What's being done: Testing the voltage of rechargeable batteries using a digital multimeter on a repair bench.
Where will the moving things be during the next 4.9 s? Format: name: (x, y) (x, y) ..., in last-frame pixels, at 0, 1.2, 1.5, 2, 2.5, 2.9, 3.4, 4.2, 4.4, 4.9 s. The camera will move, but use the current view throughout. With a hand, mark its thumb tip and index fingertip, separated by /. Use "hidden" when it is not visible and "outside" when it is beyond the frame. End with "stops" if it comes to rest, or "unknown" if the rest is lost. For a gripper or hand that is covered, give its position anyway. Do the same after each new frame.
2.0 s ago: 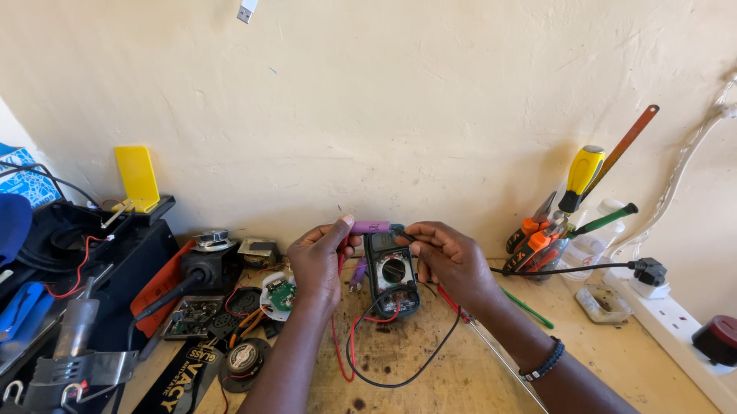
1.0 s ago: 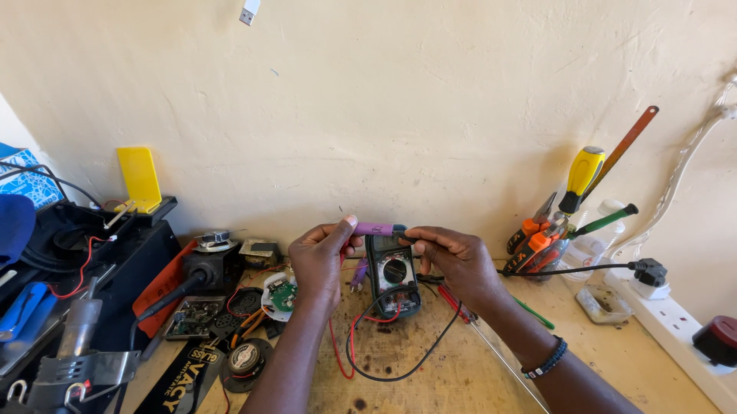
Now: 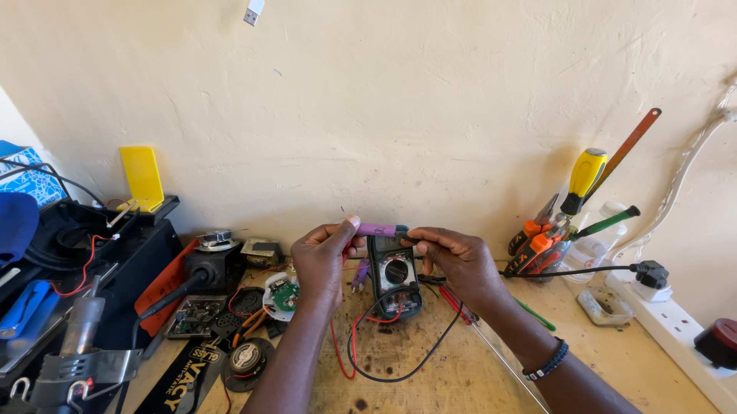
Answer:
purple cylindrical battery: (380, 230) (381, 229) (380, 229) (396, 248) (451, 253) hidden hidden hidden hidden (301, 309)
digital multimeter: (395, 277) (395, 277) (395, 277) (395, 277) (395, 277) (394, 272) (409, 225) (166, 372) (167, 386) (180, 395)
red test probe with lead: (343, 259) (344, 260) (344, 260) (345, 340) (335, 335) (334, 335) (325, 317) outside stops
black test probe with lead: (409, 240) (409, 239) (410, 238) (445, 321) (439, 311) stops
left hand: (357, 221)/(357, 229) (355, 220)/(357, 227) (356, 221)/(356, 226) (393, 234)/(383, 232) (349, 213)/(359, 228) (357, 225)/(354, 212) (357, 221)/(379, 228) (405, 264)/(395, 284) (402, 262)/(383, 291) (383, 263)/(368, 239)
right hand: (422, 245)/(412, 230) (421, 243)/(411, 231) (421, 242)/(410, 229) (399, 268)/(397, 257) (443, 238)/(444, 230) (395, 267)/(399, 252) (418, 222)/(423, 214) (172, 342)/(200, 330) (162, 359)/(197, 343) (290, 325)/(277, 328)

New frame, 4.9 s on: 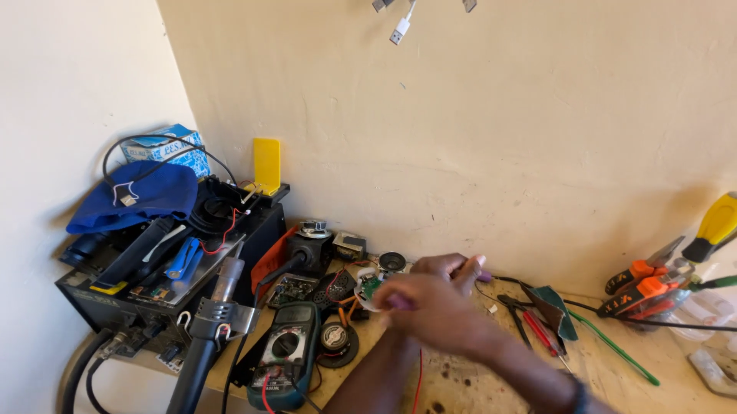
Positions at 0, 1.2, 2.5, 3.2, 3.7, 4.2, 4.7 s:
digital multimeter: (286, 352) (286, 352) (286, 352) (273, 362) (263, 358) stops
red test probe with lead: (419, 374) (482, 351) hidden hidden hidden hidden hidden
purple battery with wires: (447, 282) (447, 282) hidden hidden hidden hidden (466, 244)
left hand: (472, 274)/(464, 248) (447, 241)/(452, 258) (466, 260)/(456, 287) (468, 261)/(449, 289) (475, 262)/(470, 275) (475, 261)/(458, 289) (467, 264)/(454, 291)
right hand: (387, 314)/(373, 315) outside/(488, 411) outside/(252, 410) (302, 396)/(285, 382) (401, 302)/(377, 313) (465, 282)/(469, 273) (472, 240)/(477, 239)

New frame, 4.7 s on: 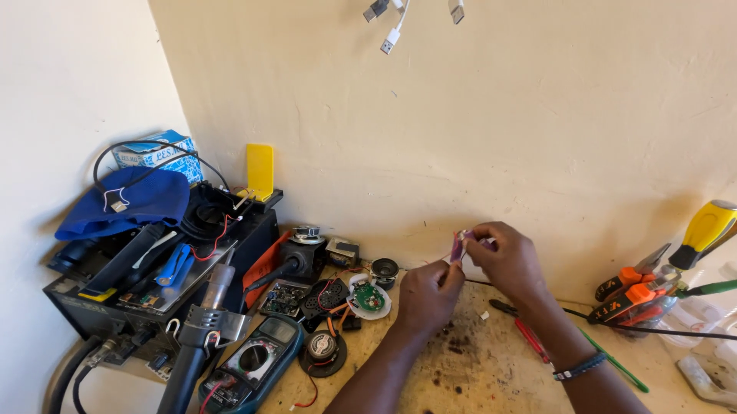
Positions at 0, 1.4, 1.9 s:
purple battery with wires: (457, 248) (304, 200) (392, 202)
purple cylindrical battery: hidden (310, 212) (399, 215)
left hand: (458, 269)/(445, 295) (485, 288)/(481, 287) (461, 269)/(457, 276)
right hand: (463, 245)/(468, 244) (312, 192)/(309, 193) (408, 198)/(404, 191)

